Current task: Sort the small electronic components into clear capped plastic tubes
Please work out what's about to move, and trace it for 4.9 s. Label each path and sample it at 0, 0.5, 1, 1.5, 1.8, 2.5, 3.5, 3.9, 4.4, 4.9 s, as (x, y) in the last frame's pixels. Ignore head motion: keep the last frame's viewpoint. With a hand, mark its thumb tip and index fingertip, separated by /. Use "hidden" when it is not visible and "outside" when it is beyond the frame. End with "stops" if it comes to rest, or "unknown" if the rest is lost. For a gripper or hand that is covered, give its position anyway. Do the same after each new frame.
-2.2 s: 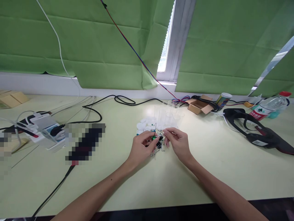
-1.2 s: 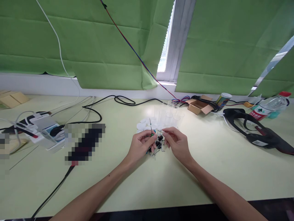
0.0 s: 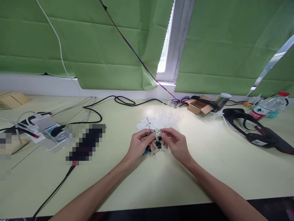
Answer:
left hand: (157, 134)/(156, 136) (158, 135)/(158, 136) (158, 136)/(157, 132) (157, 134)/(158, 134) (155, 133)/(156, 143) (157, 134)/(158, 144) (159, 137)/(159, 140) stops
right hand: (162, 135)/(160, 132) (163, 134)/(161, 133) (164, 133)/(162, 135) (163, 133)/(162, 136) (163, 133)/(161, 135) (164, 133)/(164, 139) (165, 131)/(165, 139) (164, 134)/(164, 143) (164, 134)/(165, 144) (163, 132)/(168, 144)

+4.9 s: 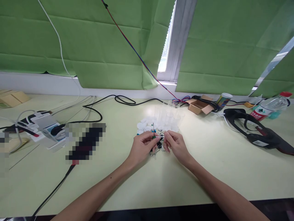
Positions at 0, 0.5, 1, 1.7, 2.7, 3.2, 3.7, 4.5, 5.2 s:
left hand: (160, 138)/(160, 141) (160, 137)/(160, 132) (161, 138)/(161, 138) (161, 138)/(161, 139) (152, 128)/(150, 129) (154, 131)/(155, 131) (153, 129)/(152, 131) stops
right hand: (164, 132)/(168, 144) (165, 131)/(166, 143) (167, 130)/(168, 143) (167, 129)/(168, 143) (160, 137)/(160, 142) (162, 138)/(160, 141) (160, 138)/(159, 140) (156, 146)/(150, 144) (159, 145)/(153, 144)

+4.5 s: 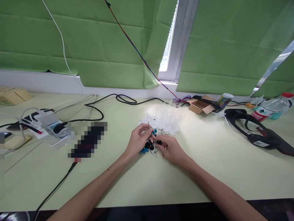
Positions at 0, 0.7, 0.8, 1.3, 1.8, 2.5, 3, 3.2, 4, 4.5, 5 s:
small green circuit board with wire leads: (152, 133) (152, 133) (152, 133) (153, 134) (153, 134) (153, 134) (155, 134) (155, 134) stops
small black component with wire leads: (159, 142) (160, 142) (160, 142) (162, 141) (163, 140) (161, 138) (160, 137) (159, 137) hidden hidden hidden
left hand: (154, 129)/(152, 130) (155, 129)/(153, 130) (155, 129)/(153, 130) (156, 129)/(153, 130) (156, 130)/(154, 130) (156, 130)/(154, 131) (157, 131)/(155, 132) (158, 133)/(157, 133) (160, 136)/(158, 136) stops
right hand: (157, 145)/(151, 142) (160, 143)/(153, 143) (161, 143)/(154, 143) (161, 143)/(157, 141) (161, 141)/(157, 141) (161, 137)/(160, 139) (160, 137)/(160, 136) (159, 136)/(160, 136) (159, 136)/(160, 138) stops

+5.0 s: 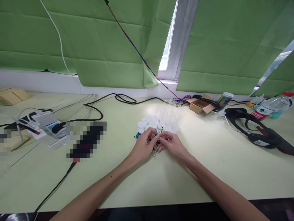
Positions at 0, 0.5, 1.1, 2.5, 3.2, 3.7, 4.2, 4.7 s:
small green circuit board with wire leads: (157, 135) (158, 135) (157, 134) (155, 132) (153, 131) stops
left hand: (159, 136)/(159, 136) (159, 136)/(159, 138) (159, 135)/(157, 137) (158, 133)/(155, 135) (156, 130)/(153, 133) (155, 129)/(152, 130) stops
right hand: (158, 137)/(158, 139) (158, 137)/(158, 139) (158, 136)/(158, 138) (156, 140)/(156, 138) (158, 138)/(159, 136) (159, 136)/(157, 135) (159, 137)/(156, 132) (160, 136)/(158, 133)

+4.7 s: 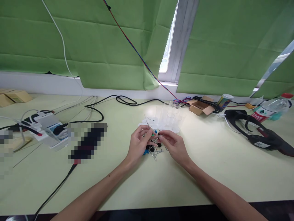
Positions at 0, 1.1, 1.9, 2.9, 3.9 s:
left hand: (154, 130)/(152, 131) (154, 129)/(152, 131) (156, 132)/(154, 133) (156, 131)/(155, 133) (156, 130)/(156, 135)
right hand: (161, 138)/(159, 135) (165, 133)/(163, 132) (160, 137)/(158, 140) stops

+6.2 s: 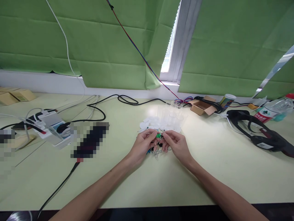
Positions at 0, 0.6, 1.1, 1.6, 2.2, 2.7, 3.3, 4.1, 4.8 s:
left hand: (159, 130)/(160, 137) (159, 131)/(159, 136) (161, 132)/(162, 135) (153, 125)/(163, 131) (157, 128)/(163, 133) (157, 129)/(163, 135) (161, 132)/(162, 142) (161, 132)/(162, 144) (159, 130)/(160, 140)
right hand: (163, 135)/(162, 136) (163, 135)/(161, 143) (167, 130)/(167, 145) (166, 131)/(166, 142) (166, 131)/(166, 144) (166, 131)/(168, 145) (167, 130)/(172, 147) (167, 129)/(170, 150) (164, 134)/(165, 139)

